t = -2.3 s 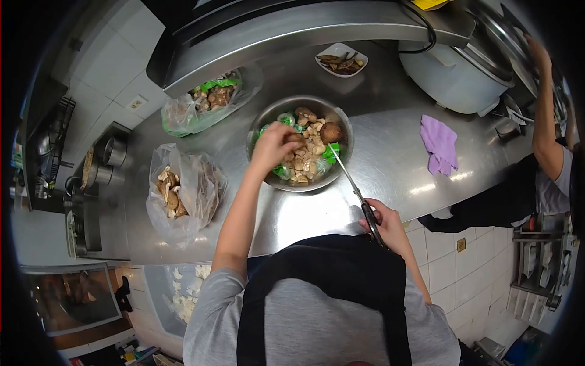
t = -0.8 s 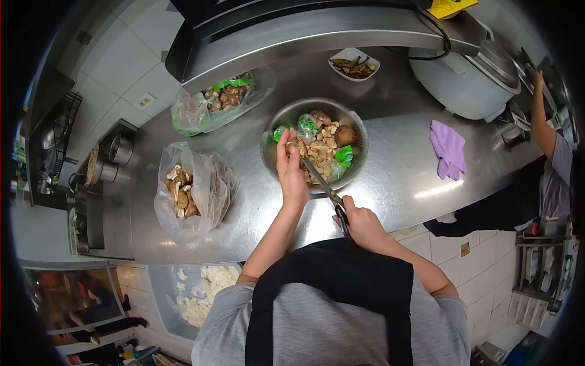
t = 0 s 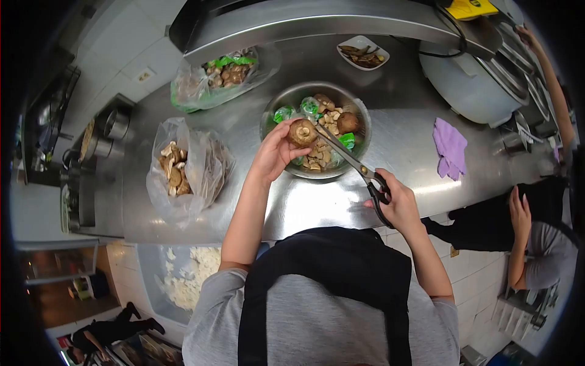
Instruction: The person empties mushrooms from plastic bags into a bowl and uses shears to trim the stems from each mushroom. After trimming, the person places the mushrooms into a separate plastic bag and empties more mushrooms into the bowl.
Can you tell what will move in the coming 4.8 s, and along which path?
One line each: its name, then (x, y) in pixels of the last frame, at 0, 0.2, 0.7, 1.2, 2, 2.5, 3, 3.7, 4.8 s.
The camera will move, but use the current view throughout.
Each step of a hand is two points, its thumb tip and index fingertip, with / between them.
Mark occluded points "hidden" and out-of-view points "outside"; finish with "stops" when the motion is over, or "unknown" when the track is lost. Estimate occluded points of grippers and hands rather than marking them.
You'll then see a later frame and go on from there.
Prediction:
black-handled kitchen shears: (365, 172) (364, 171) (358, 172) (354, 176) (339, 176) (333, 178) (335, 176) (329, 173) (332, 177)
left hand: (285, 124)/(302, 118) (281, 123)/(303, 124) (295, 124)/(307, 129) (288, 122)/(306, 122) (281, 120)/(291, 111) (284, 119)/(297, 115) stops
right hand: (363, 204)/(379, 169) (369, 202)/(381, 167) (372, 201)/(378, 169) (366, 199)/(351, 193) (337, 208)/(354, 180) (338, 207)/(352, 175) (341, 205)/(353, 177) (339, 199)/(348, 176) (330, 203)/(347, 183)

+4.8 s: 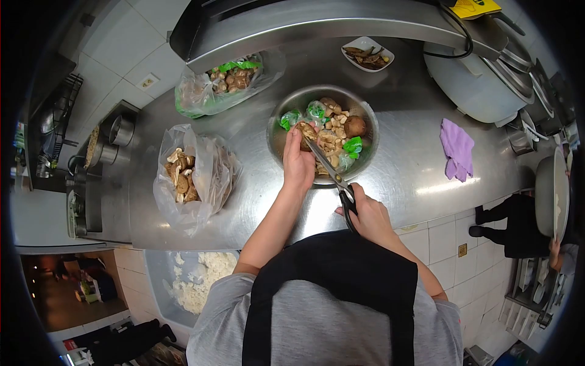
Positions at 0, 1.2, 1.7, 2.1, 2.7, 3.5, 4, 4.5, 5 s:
black-handled kitchen shears: (340, 183) (351, 151) (343, 141) (340, 143) (348, 137) (363, 143) (351, 185) (351, 184) (346, 190)
brown shiitake mushroom: (305, 135) (324, 156) (325, 162) (326, 167) (332, 157) (322, 135) (326, 135) (324, 137) (299, 148)
left hand: (293, 130)/(303, 122) (318, 161)/(322, 139) (323, 161)/(325, 146) (330, 175)/(329, 165) (331, 159)/(330, 160) (316, 143)/(314, 125) (316, 140)/(308, 127) (310, 142)/(308, 132) (270, 133)/(301, 122)
right hand: (339, 209)/(355, 188) (347, 170)/(356, 152) (335, 161)/(342, 144) (336, 161)/(340, 146) (342, 157)/(351, 138) (353, 167)/(361, 143) (350, 216)/(352, 187) (350, 211)/(350, 190) (347, 216)/(348, 195)

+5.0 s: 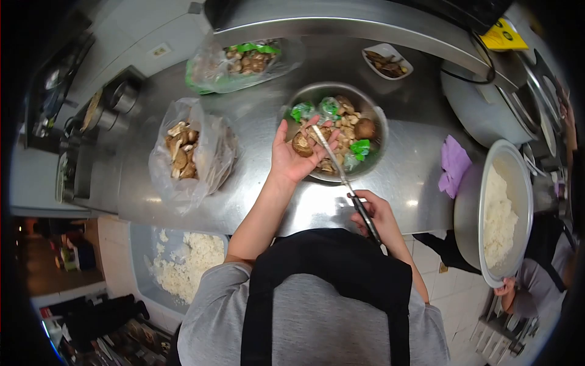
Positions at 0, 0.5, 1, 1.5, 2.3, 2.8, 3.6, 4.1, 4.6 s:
black-handled kitchen shears: (350, 189) (372, 179) (382, 181) (394, 193) (363, 171) (360, 169) (383, 165) stops
brown shiitake mushroom: (345, 104) (345, 104) (345, 104) (342, 94) (336, 118) (326, 130) (311, 127) (320, 144) (329, 143)
left hand: (283, 121)/(315, 115) (179, 136)/(172, 128) (299, 118)/(296, 99) (338, 97)/(339, 86) (322, 106)/(337, 102) (315, 116)/(328, 115) (291, 103)/(319, 117) (321, 104)/(330, 141) (332, 105)/(340, 138)
right hand: (348, 215)/(350, 195) (370, 206)/(371, 188) (378, 202)/(376, 192) (380, 221)/(389, 198) (350, 199)/(377, 172) (372, 196)/(378, 181) (390, 193)/(402, 159) (400, 190)/(404, 157) (412, 180)/(408, 164)

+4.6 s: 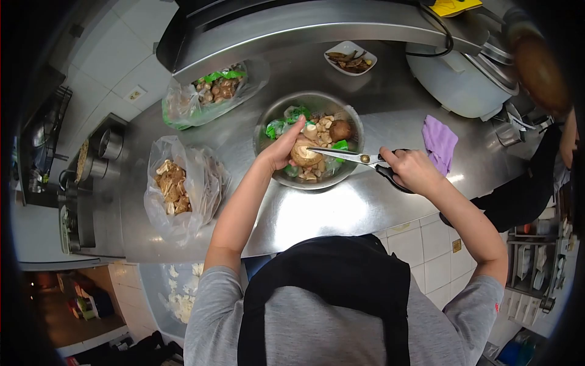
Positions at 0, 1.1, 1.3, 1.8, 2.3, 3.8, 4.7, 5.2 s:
black-handled kitchen shears: (365, 159) (331, 168) (333, 165) (331, 163) (334, 161) (333, 153) (347, 176) (332, 191)
brown shiitake mushroom: (305, 153) (286, 128) (286, 131) (286, 132) (287, 131) (280, 133) (283, 130) (285, 126)
left hand: (300, 115)/(316, 145) (271, 116)/(285, 112) (273, 117)/(287, 113) (276, 118)/(291, 116) (274, 117)/(290, 114) (265, 120)/(281, 115) (271, 122)/(289, 113) (264, 117)/(287, 106)
right hand: (395, 170)/(387, 154) (332, 197)/(351, 166) (337, 194)/(354, 161) (341, 182)/(354, 165) (337, 191)/(359, 168) (345, 175)/(351, 145) (345, 201)/(348, 179) (330, 218)/(335, 190)

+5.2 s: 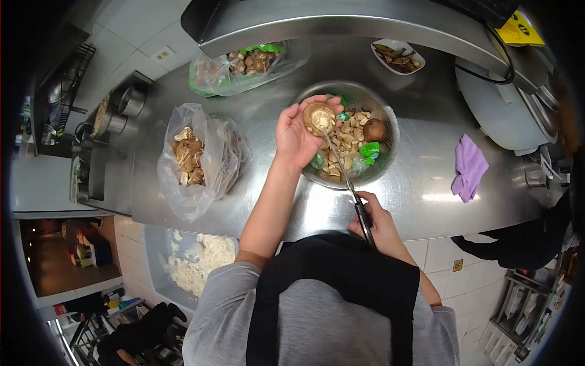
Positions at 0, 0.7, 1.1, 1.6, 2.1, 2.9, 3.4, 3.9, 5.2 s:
black-handled kitchen shears: (355, 196) (364, 207) (365, 212) (376, 207) (379, 203) (418, 257) (420, 286) (398, 267) (376, 188)
brown shiitake mushroom: (319, 119) (314, 125) (340, 127) (344, 129) (348, 122) (449, 215) (458, 261) (426, 217) (353, 130)
left hand: (298, 104)/(325, 96) (298, 115)/(321, 102) (331, 133)/(336, 96) (341, 151)/(332, 101) (343, 168)/(332, 84) (419, 267)/(446, 156) (418, 306)/(461, 208) (391, 286)/(406, 144) (318, 105)/(360, 99)
right hand: (347, 224)/(358, 195) (370, 239)/(362, 214) (367, 246)/(365, 215) (378, 248)/(370, 202) (377, 260)/(373, 195) (403, 313)/(408, 239) (401, 350)/(406, 264) (386, 318)/(384, 252) (368, 213)/(371, 195)

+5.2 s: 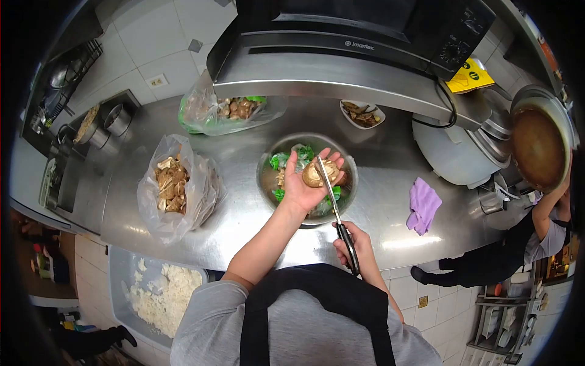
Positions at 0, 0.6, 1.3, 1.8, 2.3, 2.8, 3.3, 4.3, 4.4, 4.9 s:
black-handled kitchen shears: (338, 221) (350, 225) (350, 230) (333, 228) (340, 231) (283, 240) (268, 203) (161, 103) (175, 87) (209, 143)
brown shiitake mushroom: (320, 173) (313, 177) (171, 163) hidden hidden hidden hidden hidden hidden hidden
clear plastic bag of cut mushrooms: (180, 188) (180, 188) (180, 188) (180, 188) (182, 185) (181, 188) (173, 196) (157, 190) (149, 184) (182, 192)
left hand: (293, 151)/(328, 148) (298, 163)/(318, 147) (152, 158)/(166, 138) (217, 174)/(205, 162) (171, 178)/(168, 168) (134, 206)/(132, 200) (111, 202)/(113, 206) (98, 170)/(103, 169) (73, 151)/(77, 149) (141, 213)/(147, 211)
right hand: (332, 240)/(334, 227) (344, 246)/(343, 231) (343, 253)/(347, 231) (329, 252)/(332, 231) (338, 253)/(339, 235) (290, 265)/(287, 242) (264, 224)/(267, 204) (168, 110)/(169, 95) (180, 98)/(183, 81) (215, 148)/(215, 134)

